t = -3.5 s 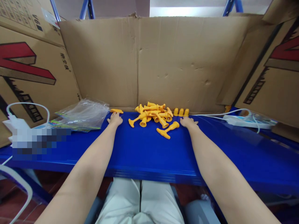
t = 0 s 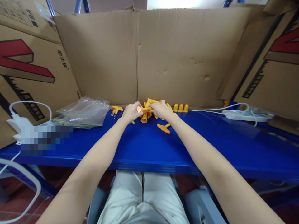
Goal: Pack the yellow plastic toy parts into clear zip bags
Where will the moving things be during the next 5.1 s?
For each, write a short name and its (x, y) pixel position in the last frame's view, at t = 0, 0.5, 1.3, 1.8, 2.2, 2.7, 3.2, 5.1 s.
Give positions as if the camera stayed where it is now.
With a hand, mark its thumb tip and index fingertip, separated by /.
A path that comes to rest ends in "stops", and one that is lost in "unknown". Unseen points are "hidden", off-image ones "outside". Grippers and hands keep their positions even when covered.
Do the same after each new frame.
yellow T-handle corkscrew: (142, 110) (141, 108) (142, 109) (142, 113) (141, 108) (123, 103) (117, 104) (121, 109)
yellow plastic cap: (151, 108) (151, 105) (153, 106) (153, 102) (167, 99) (188, 111) (187, 110) (178, 108)
left hand: (141, 113)/(141, 108) (142, 111)/(139, 106) (143, 111)/(142, 110) (146, 112)/(143, 113) (142, 106)/(143, 109) (132, 104)/(126, 100) (122, 108)/(123, 103) (123, 117)/(124, 113)
right hand: (151, 110)/(151, 109) (155, 104)/(151, 104) (156, 102)/(152, 102) (156, 100)/(151, 100) (167, 99)/(166, 98) (186, 112)/(188, 110) (183, 113)/(184, 114) (177, 108)/(176, 110)

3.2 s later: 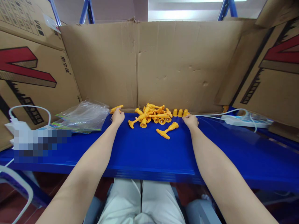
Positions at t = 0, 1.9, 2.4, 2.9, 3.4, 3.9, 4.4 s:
yellow T-handle corkscrew: (164, 133) (164, 133) (164, 133) (164, 133) (163, 134) (149, 114) (137, 109)
yellow plastic cap: (186, 115) (177, 113) (174, 113) stops
yellow plastic cap: (174, 126) (174, 126) (174, 126) (174, 125) (168, 123) (156, 106) (149, 106)
left hand: (122, 112)/(123, 108) (122, 121)/(124, 117) (129, 115)/(132, 113) (137, 114)/(141, 115) (138, 113)/(141, 114) (153, 119)/(151, 109) (138, 111)/(138, 102)
right hand: (183, 118)/(183, 118) (176, 113)/(176, 115) (170, 113)/(170, 116) (166, 117)/(170, 117) (164, 121)/(167, 120) (154, 100)/(161, 103) (152, 104)/(152, 100)

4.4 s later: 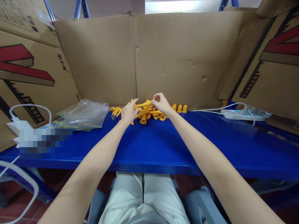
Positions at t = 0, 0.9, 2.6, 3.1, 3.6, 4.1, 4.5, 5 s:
yellow T-handle corkscrew: (136, 106) (139, 109) (114, 105) (114, 105) (117, 108) stops
yellow T-handle corkscrew: (132, 123) (132, 123) (132, 123) (132, 123) (132, 123) (132, 123) (132, 121) (135, 112)
yellow plastic cap: (149, 103) (150, 109) (180, 113) (178, 110) stops
yellow plastic cap: hidden hidden hidden hidden hidden (141, 114) (141, 114) (144, 109)
left hand: (137, 108)/(137, 99) (139, 111)/(138, 103) (127, 106)/(119, 98) (116, 111)/(118, 108) (120, 117)/(122, 112) (122, 115)/(124, 110) (138, 116)/(138, 116) (137, 113)/(139, 112)
right hand: (151, 101)/(152, 97) (148, 112)/(148, 110) (177, 115)/(177, 113) (175, 115)/(174, 112) unknown

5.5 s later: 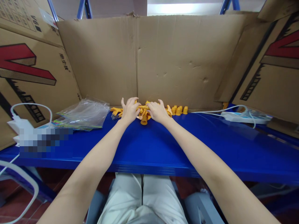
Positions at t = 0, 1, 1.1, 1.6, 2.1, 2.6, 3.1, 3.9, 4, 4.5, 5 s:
yellow T-handle corkscrew: (139, 106) (139, 109) (139, 109) (127, 107) (124, 111) stops
yellow T-handle corkscrew: hidden hidden hidden hidden hidden hidden hidden hidden hidden (155, 114) (144, 109)
yellow plastic cap: (149, 108) (150, 108) (150, 108) (159, 104) (186, 109) (185, 112) stops
left hand: (139, 108)/(142, 106) (140, 111)/(139, 107) (139, 110)/(140, 107) (128, 110)/(129, 107) (127, 115)/(120, 107) (124, 114)/(121, 111) (125, 115)/(122, 109) (120, 116)/(124, 114) (120, 116)/(124, 114) (123, 116)/(125, 114) (142, 109)/(144, 102)
right hand: (148, 109)/(146, 107) (152, 109)/(148, 107) (152, 109)/(148, 107) (159, 105)/(158, 103) (184, 108)/(186, 107) (185, 115)/(186, 112) (181, 118)/(181, 115) (157, 114)/(156, 113) (158, 113)/(156, 113) (160, 115)/(156, 114) (155, 108)/(150, 104)

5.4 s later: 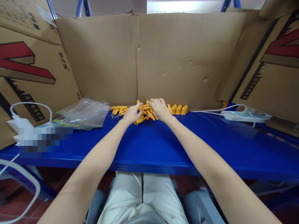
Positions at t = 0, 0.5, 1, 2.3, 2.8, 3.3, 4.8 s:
yellow T-handle corkscrew: (141, 106) (141, 109) (141, 109) (140, 109) (141, 109) (133, 105) (118, 108)
yellow plastic cap: (151, 107) (150, 108) (150, 108) (151, 108) (151, 107) (168, 103) (188, 112)
left hand: (142, 110)/(143, 104) (141, 111)/(141, 107) (141, 112)/(140, 107) (140, 111)/(139, 107) (141, 111)/(140, 107) (133, 108)/(133, 105) (123, 111)/(122, 108)
right hand: (152, 107)/(147, 104) (152, 109)/(148, 107) (151, 110)/(149, 109) (151, 110)/(149, 105) (154, 107)/(150, 106) (168, 105)/(167, 102) (185, 114)/(187, 114)

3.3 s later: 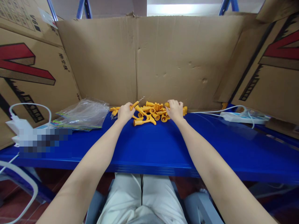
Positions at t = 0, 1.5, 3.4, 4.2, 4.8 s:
yellow T-handle corkscrew: (133, 106) (118, 109) (120, 111) stops
yellow T-handle corkscrew: hidden (169, 110) (168, 109) (164, 96) (141, 108)
yellow plastic cap: (167, 105) (188, 113) stops
left hand: (133, 109)/(133, 106) (123, 112)/(122, 109) (139, 112)/(141, 112) (139, 111)/(142, 110) (142, 112)/(145, 105)
right hand: (168, 106)/(167, 103) (185, 115)/(187, 115) (161, 111)/(164, 106) (158, 105)/(159, 101) (148, 112)/(144, 111)

